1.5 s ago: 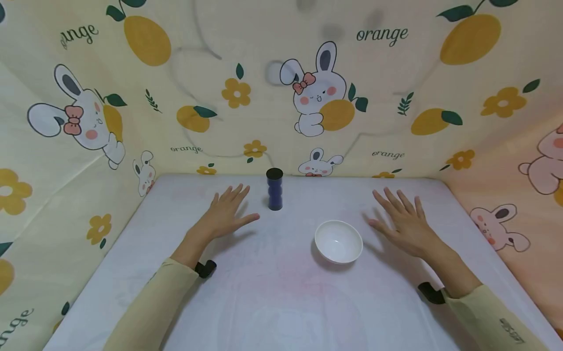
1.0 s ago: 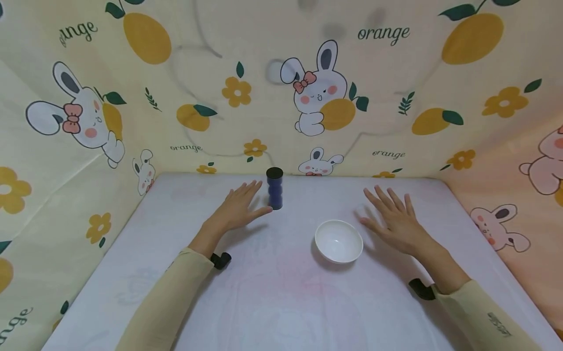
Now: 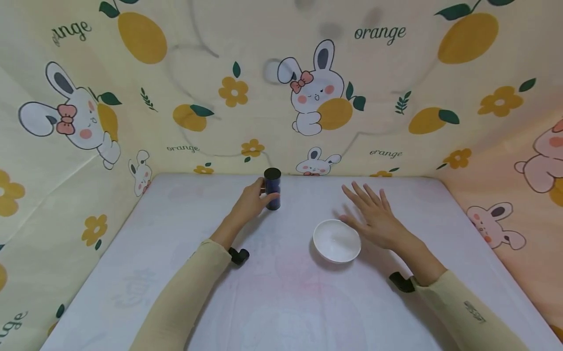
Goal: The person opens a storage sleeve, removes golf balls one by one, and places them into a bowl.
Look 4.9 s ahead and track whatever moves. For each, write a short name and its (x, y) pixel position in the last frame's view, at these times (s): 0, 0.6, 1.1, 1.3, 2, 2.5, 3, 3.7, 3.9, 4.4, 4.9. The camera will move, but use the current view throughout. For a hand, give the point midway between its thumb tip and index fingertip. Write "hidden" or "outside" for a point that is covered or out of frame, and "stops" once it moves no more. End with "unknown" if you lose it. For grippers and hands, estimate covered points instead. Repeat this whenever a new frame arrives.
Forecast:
clear plastic tube: (273, 192) (274, 193) (276, 196) (278, 197) (285, 202) (288, 206) (290, 208) stops
black tube cap: (272, 174) (277, 177) (285, 183) (289, 185) (301, 194) (306, 200) (310, 203) (312, 209) stops
blue golf ball: (273, 182) (275, 185) (280, 191) (284, 192) (294, 198) (298, 203) (299, 206) stops
blue golf ball: (273, 192) (273, 194) (275, 197) (277, 199) (283, 204) (284, 208) stops
left hand: (280, 188) (281, 190) (285, 195) (288, 198) (295, 204) (297, 208) (298, 210) stops

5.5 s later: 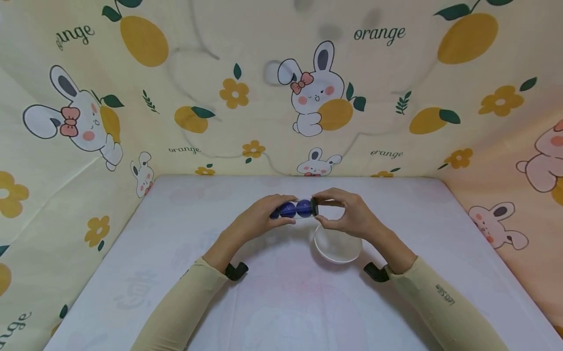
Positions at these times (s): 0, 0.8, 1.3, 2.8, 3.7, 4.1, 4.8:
black tube cap: (315, 207) (315, 204) (316, 204) (335, 200) (348, 205) (350, 209) (353, 213)
right hand: (320, 209) (320, 207) (320, 207) (341, 202) (354, 207) (355, 209) (359, 214)

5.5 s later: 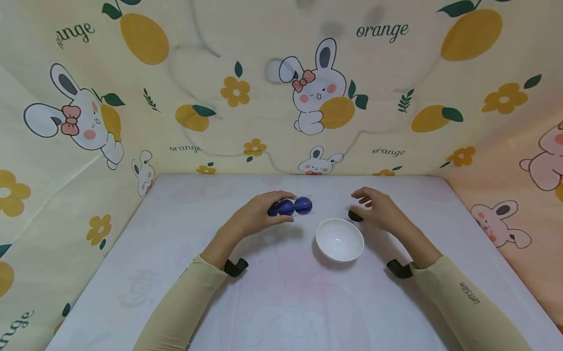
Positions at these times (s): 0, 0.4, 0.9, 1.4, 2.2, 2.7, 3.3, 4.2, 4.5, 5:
blue golf ball: (303, 206) (303, 206) (304, 206) (304, 207) (303, 204) (302, 204) (307, 205) (314, 207) (315, 206) (326, 211)
right hand: (356, 203) (341, 202) (326, 206) (320, 209) (318, 207) (317, 207) (316, 208) (320, 210) (321, 209) (332, 214)

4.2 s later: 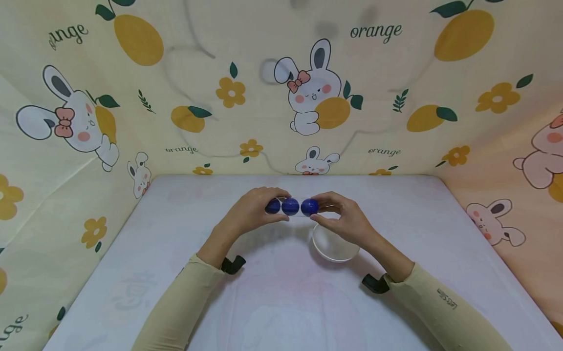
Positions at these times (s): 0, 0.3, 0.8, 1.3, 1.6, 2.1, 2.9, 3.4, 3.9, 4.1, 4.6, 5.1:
blue golf ball: (310, 207) (311, 207) (322, 211) (328, 229) (329, 234) (330, 239) stops
right hand: (316, 210) (317, 209) (328, 214) (335, 231) (336, 236) (337, 242) (331, 231) (323, 213) (318, 208) stops

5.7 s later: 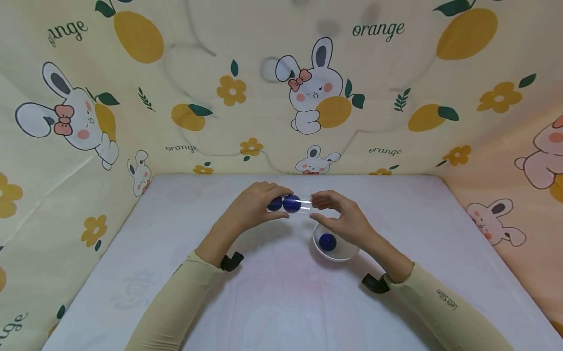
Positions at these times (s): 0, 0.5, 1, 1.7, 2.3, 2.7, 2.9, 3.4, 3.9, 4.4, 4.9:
blue golf ball: (292, 204) (305, 205) (311, 206) (314, 206) (323, 205) (329, 210) (331, 214) (337, 221) (339, 226) (339, 230) (332, 236)
blue golf ball: (275, 203) (288, 204) (292, 205) (289, 206) (270, 205) stops
right hand: (316, 207) (316, 207) (317, 208) (319, 208) (329, 207) (335, 212) (337, 215) (343, 224) (345, 229) stops

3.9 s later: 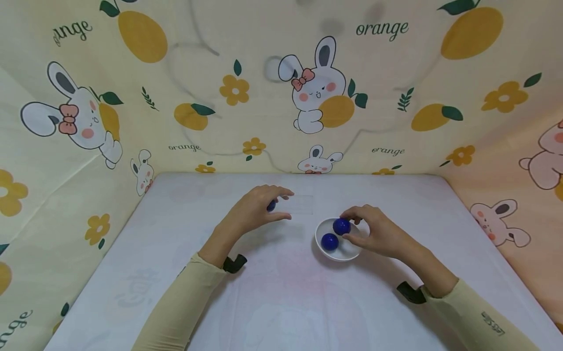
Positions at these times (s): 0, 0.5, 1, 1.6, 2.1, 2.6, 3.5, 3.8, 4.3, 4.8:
blue golf ball: (341, 226) (341, 230) (334, 236) stops
blue golf ball: (272, 205) (272, 205) (273, 206) (275, 207) (275, 205) (275, 205) (276, 204) (282, 204) (295, 206) (299, 206)
right hand: (348, 229) (348, 231) (345, 230) (332, 217) (325, 209) (321, 209) stops

